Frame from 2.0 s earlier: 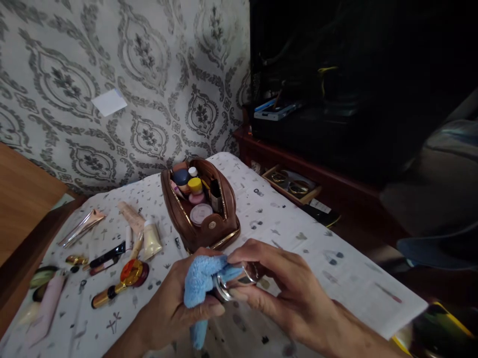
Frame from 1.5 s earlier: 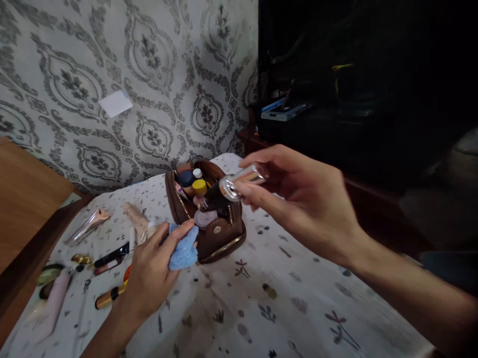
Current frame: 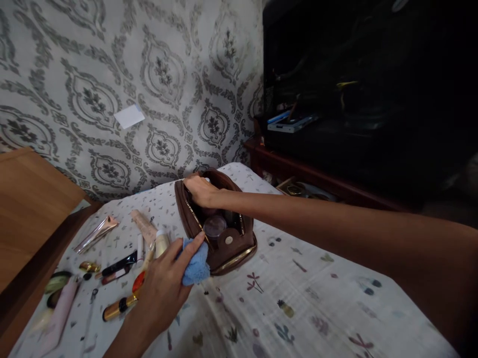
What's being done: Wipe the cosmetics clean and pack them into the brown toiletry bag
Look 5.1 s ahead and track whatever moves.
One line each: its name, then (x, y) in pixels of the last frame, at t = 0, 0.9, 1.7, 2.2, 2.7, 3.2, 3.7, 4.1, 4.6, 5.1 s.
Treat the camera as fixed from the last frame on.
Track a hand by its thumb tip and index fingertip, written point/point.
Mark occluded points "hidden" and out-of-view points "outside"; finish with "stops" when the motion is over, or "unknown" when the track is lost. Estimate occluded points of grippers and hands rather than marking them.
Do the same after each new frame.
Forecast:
blue cleaning cloth: (196, 263) (186, 270) (167, 279) (142, 279) (80, 283) (108, 271) (97, 277) (97, 276) (118, 270) (117, 270)
left hand: (182, 265)/(203, 233) (180, 269)/(195, 243) (165, 278)/(172, 265) (142, 278)/(146, 263) (82, 270)/(83, 269) (112, 270)/(112, 270) (102, 264)/(106, 267) (102, 265)/(105, 268) (123, 270)/(120, 272) (122, 269)/(121, 271)
right hand: (195, 194)/(187, 195) (212, 315)/(229, 323) (188, 321)/(183, 320) (165, 312)/(158, 309) (158, 318)/(158, 311) (159, 317)/(157, 318) (162, 316)/(158, 320) (160, 318)/(156, 320) (169, 319)/(158, 324) (170, 319)/(159, 323)

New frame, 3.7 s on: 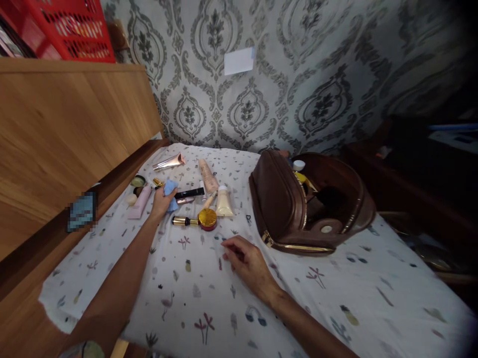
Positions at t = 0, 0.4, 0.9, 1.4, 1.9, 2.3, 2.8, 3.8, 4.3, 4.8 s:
blue cleaning cloth: (171, 194) (171, 193) (186, 198) (185, 197) (176, 194) (177, 192) (179, 190) (189, 209) (227, 240) (220, 245)
all-gold cosmetic tube: (158, 183) (158, 183) (158, 183) (158, 183) (158, 183) (158, 183) (158, 183) (205, 211) (232, 243) (224, 247)
left hand: (178, 187)/(176, 190) (177, 187)/(176, 191) (191, 199)/(185, 200) (191, 198)/(186, 200) (184, 187)/(183, 197) unknown
right hand: (227, 249)/(221, 249) (226, 249)/(221, 249) (229, 254)/(221, 251) (230, 254)/(223, 251) (228, 250)/(222, 251) (225, 249)/(220, 249) (225, 248)/(221, 250) (227, 248)/(224, 232) (230, 246)/(228, 243) (225, 259)/(225, 254)

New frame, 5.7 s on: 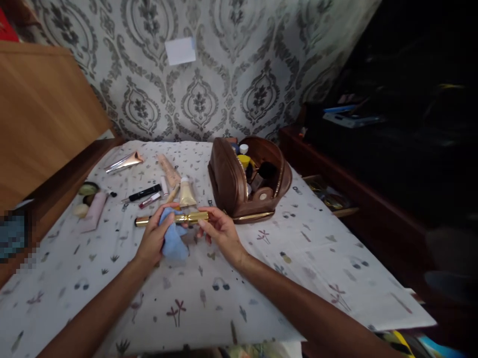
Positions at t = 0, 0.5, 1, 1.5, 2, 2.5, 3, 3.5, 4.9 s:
blue cleaning cloth: (173, 240) (178, 243) (176, 250) (178, 248) (188, 240) (187, 244) (180, 244) (174, 245) (175, 257)
all-gold cosmetic tube: (190, 218) (191, 224) (191, 224) (197, 223) (198, 230) (198, 227) (190, 225) (182, 218) (192, 227)
left hand: (178, 211)/(177, 205) (181, 217)/(184, 218) (181, 214)/(180, 228) (184, 218)/(183, 228) (197, 243)/(198, 217) (195, 236)/(199, 220) (187, 228)/(186, 207) (179, 219)/(181, 211) (178, 216)/(185, 231)
right hand: (198, 219)/(197, 211) (193, 225)/(196, 226) (193, 231)/(195, 218) (192, 228)/(201, 221) (193, 241)/(191, 232) (190, 239)/(192, 235) (189, 236)/(191, 230) (194, 220)/(197, 223) (191, 232)/(190, 225)

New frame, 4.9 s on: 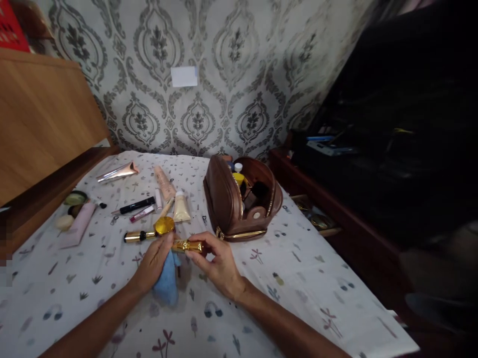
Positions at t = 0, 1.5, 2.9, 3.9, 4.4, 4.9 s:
blue cleaning cloth: (167, 278) (177, 287) (173, 283) (174, 284) (173, 286) (172, 288)
all-gold cosmetic tube: (187, 246) (201, 244) (255, 180) hidden hidden (245, 189)
left hand: (174, 233)/(179, 249) (200, 278)/(196, 276) (190, 251)/(193, 251) (194, 257)/(198, 258) (194, 258)/(198, 260) (192, 254)/(195, 257)
right hand: (186, 251)/(185, 243) (197, 259)/(198, 251) (266, 175)/(270, 162) (247, 182)/(242, 178) (251, 187)/(248, 189) (221, 226)/(233, 244)

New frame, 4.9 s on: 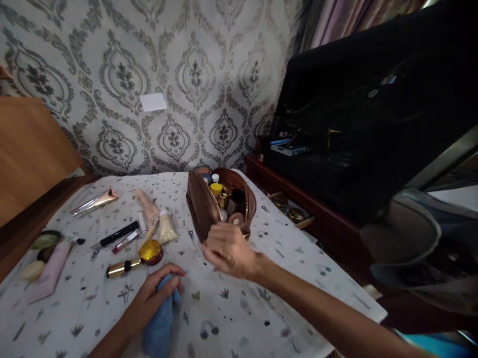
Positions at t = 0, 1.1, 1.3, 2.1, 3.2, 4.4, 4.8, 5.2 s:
blue cleaning cloth: (161, 318) (124, 281) (119, 289) (180, 275) (173, 281) (177, 299) (175, 295) (175, 292)
gold tube with black bands: (125, 267) (136, 268) (132, 273) (185, 259) (191, 265) (193, 277) (201, 272) (200, 268)
left hand: (178, 275)/(183, 278) (134, 270)/(133, 251) (131, 275)/(130, 269) (183, 257)/(178, 249) (181, 249)/(175, 256) (195, 260)/(195, 266) (189, 256)/(182, 267) unknown
right hand: (200, 241)/(214, 256) (175, 270)/(170, 274) (174, 273)/(169, 275) (203, 267)/(191, 270) (192, 272)/(192, 263) (191, 290)/(189, 273) (191, 284)/(192, 271) (192, 279)/(194, 269)

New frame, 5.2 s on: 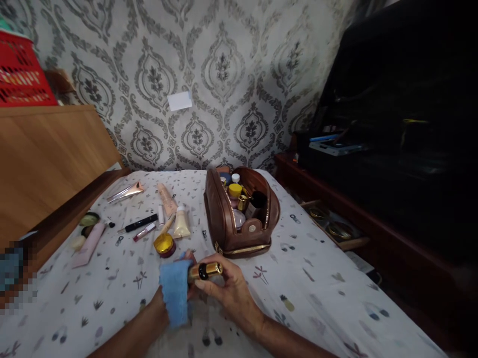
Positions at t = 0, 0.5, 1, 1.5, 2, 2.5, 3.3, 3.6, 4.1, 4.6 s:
blue cleaning cloth: (179, 289) (179, 285) (188, 288) (180, 278) (185, 285) (214, 246) (233, 251) (239, 264) (237, 271) (235, 274)
gold tube with black bands: (205, 271) (206, 266) (198, 271) (193, 257) (204, 258) (258, 209) (283, 208) (277, 204) (257, 207) (248, 190)
right hand: (194, 281)/(199, 270) (201, 273)/(200, 266) (198, 276)/(193, 267) (200, 262)/(203, 249) (213, 259)/(213, 242) (268, 209)/(275, 199) (281, 215)/(283, 201) (278, 209)/(273, 196) (253, 209)/(250, 205) (254, 183)/(260, 172)

